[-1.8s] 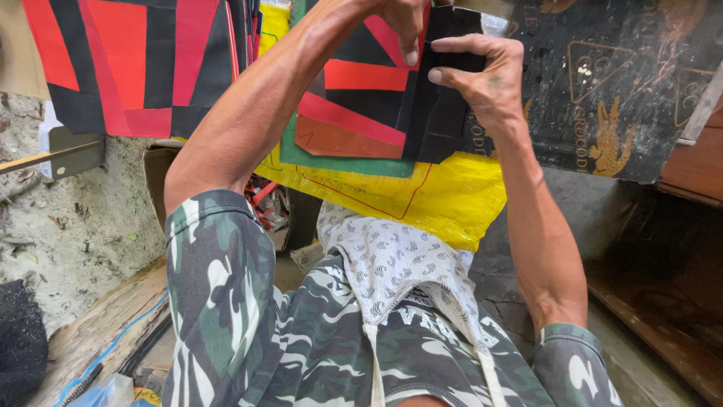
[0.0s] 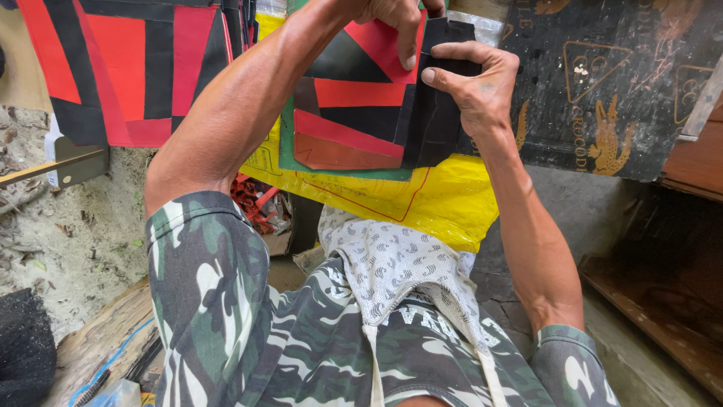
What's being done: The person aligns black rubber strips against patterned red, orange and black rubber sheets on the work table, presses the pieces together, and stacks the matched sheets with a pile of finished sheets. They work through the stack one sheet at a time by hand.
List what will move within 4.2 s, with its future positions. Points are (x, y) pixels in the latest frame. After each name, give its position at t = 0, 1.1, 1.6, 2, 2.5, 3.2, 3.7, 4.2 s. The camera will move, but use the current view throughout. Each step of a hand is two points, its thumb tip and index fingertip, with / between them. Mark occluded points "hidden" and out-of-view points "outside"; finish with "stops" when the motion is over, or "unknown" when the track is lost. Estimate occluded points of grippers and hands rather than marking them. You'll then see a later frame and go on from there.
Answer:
left hand: (415, 68)/(436, 17) (411, 68)/(433, 26) (410, 62)/(432, 22) (412, 61)/(434, 23) (416, 60)/(437, 25) (420, 57)/(442, 22) (432, 43)/(448, 14) (435, 47)/(449, 14)
right hand: (424, 75)/(435, 53) (429, 68)/(442, 38) (426, 67)/(440, 40) (429, 67)/(444, 39) (436, 59)/(448, 35) (436, 63)/(453, 25) (444, 45)/(454, 26) (442, 44)/(451, 26)

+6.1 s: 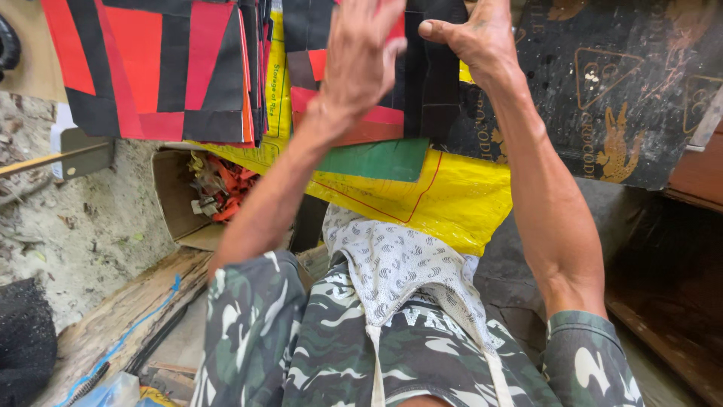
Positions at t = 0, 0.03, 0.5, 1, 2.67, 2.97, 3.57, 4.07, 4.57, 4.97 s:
red, brown and black patchwork sheet with black band: (377, 64) (377, 63) (380, 62) (383, 62) (402, 70) (405, 79) (408, 83) (412, 78) (404, 77) (393, 81)
left hand: (394, 54)/(392, 21) (394, 60)/(393, 27) (401, 74)/(403, 44) (401, 72)/(404, 43) (396, 14)/outside (385, 35)/outside (378, 52)/(389, 9) (363, 18)/(362, 2) (367, 16)/(360, 4) (391, 35)/(389, 4)

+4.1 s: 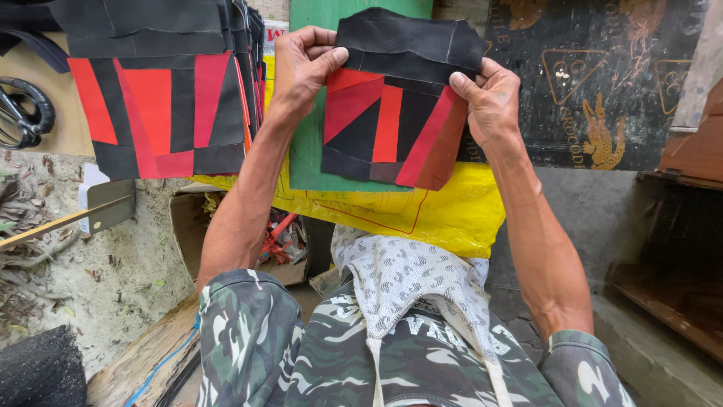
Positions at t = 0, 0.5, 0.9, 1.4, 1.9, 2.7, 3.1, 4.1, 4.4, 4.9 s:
red, brown and black patchwork sheet with black band: (398, 97) (389, 97) (380, 103) (372, 104) (375, 102) (378, 100) (402, 140) (420, 123) (421, 105) (178, 86)
left hand: (346, 51)/(344, 38) (350, 50)/(342, 41) (373, 63)/(367, 36) (390, 115)/(388, 80) (385, 120)/(390, 92) (373, 98)/(368, 74) (259, 112)/(249, 83) (413, 207)/(424, 168) (353, 155)/(367, 125) (130, 94)/(113, 75)
right hand: (451, 77)/(455, 59) (451, 88)/(461, 57) (442, 115)/(445, 92) (431, 71)/(446, 32) (409, 75)/(417, 19) (414, 83)/(407, 52) (460, 145)/(467, 136) (457, 135)/(461, 116) (522, 100)/(487, 98) (473, 112)/(474, 102)

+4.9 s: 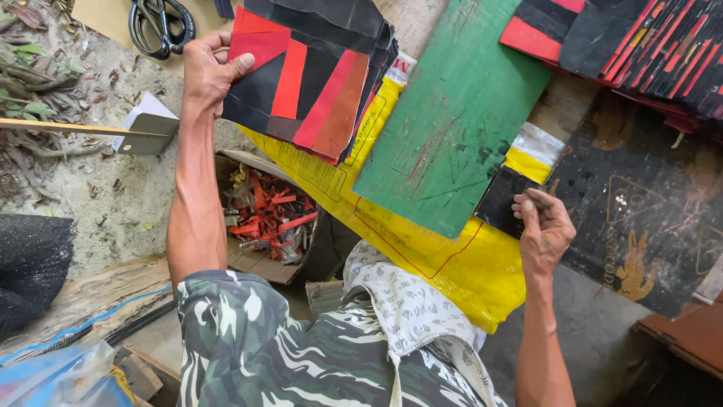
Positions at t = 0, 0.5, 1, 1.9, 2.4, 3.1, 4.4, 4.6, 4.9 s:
red, orange and black patchwork sheet: (548, 23) (548, 23) (548, 23) (548, 23) (548, 23) (560, 17) (449, 126) (451, 126) (458, 114)
black rubber strip: (593, 32) (593, 32) (593, 32) hidden hidden hidden (477, 126) (489, 129) (539, 169)
left hand: (256, 56)/(250, 36) (249, 51)/outside (555, 97)/(604, 31) (552, 86)/(593, 48) (565, 79)/(594, 51) (580, 48)/(595, 35) (421, 193)/(432, 160) (419, 184)/(437, 163) (422, 135)/(439, 131)
right hand: (526, 199)/(530, 191) (531, 201)/(531, 195) (648, 61)/(647, 43) (598, 76)/(628, 43) (597, 76)/(628, 44) (594, 74)/(634, 42) (438, 184)/(480, 141) (493, 178)/(491, 150) (516, 211)/(524, 187)

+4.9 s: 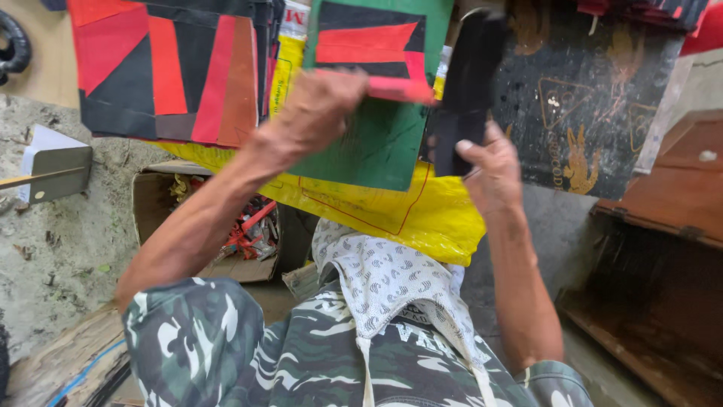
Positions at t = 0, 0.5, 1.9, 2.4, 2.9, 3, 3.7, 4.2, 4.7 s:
red, orange and black patchwork sheet: (368, 57) (358, 91) (350, 101) (350, 106) (353, 111) stops
black rubber strip: (468, 93) (442, 117) (430, 115) (430, 120) stops
left hand: (341, 90)/(357, 81) (348, 108)/(341, 52) (370, 152)/(352, 128) (375, 161)/(363, 138) (380, 168)/(366, 142) stops
right hand: (458, 143)/(460, 116) (443, 156)/(439, 134) (435, 144)/(432, 117) (453, 136)/(430, 119) (437, 146)/(432, 120) stops

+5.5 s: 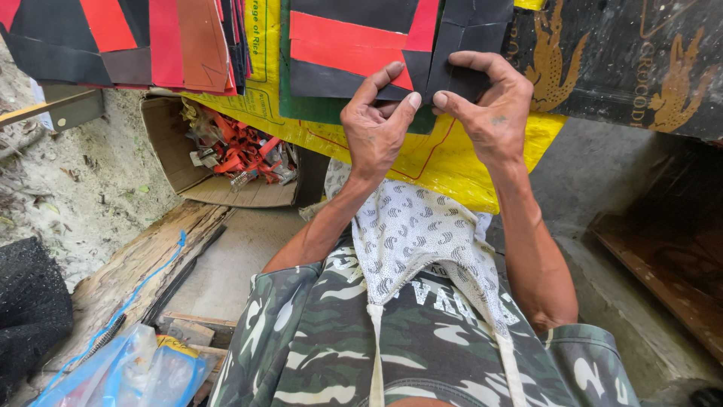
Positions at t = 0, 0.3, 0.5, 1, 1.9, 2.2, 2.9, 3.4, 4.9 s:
red, orange and black patchwork sheet: (361, 25) (362, 25) (368, 27) (367, 25) (368, 17) (368, 15) (369, 15) (367, 15) (374, 5)
black rubber strip: (471, 31) (472, 31) (476, 32) (477, 31) (481, 26) (479, 25) (479, 27) (477, 28) (487, 10)
left hand: (416, 97)/(398, 64) (416, 97)/(399, 63) (420, 97)/(405, 64) (417, 87)/(405, 61) (417, 75)/(398, 50) (414, 60)/(398, 37) (414, 60)/(394, 37) (415, 64)/(393, 38) (433, 20)/outside
right hand: (435, 94)/(451, 61) (430, 96)/(451, 62) (435, 95)/(452, 57) (433, 94)/(453, 59) (442, 78)/(463, 46) (441, 76)/(460, 46) (441, 74)/(459, 49) (439, 72)/(455, 49) (458, 41)/outside

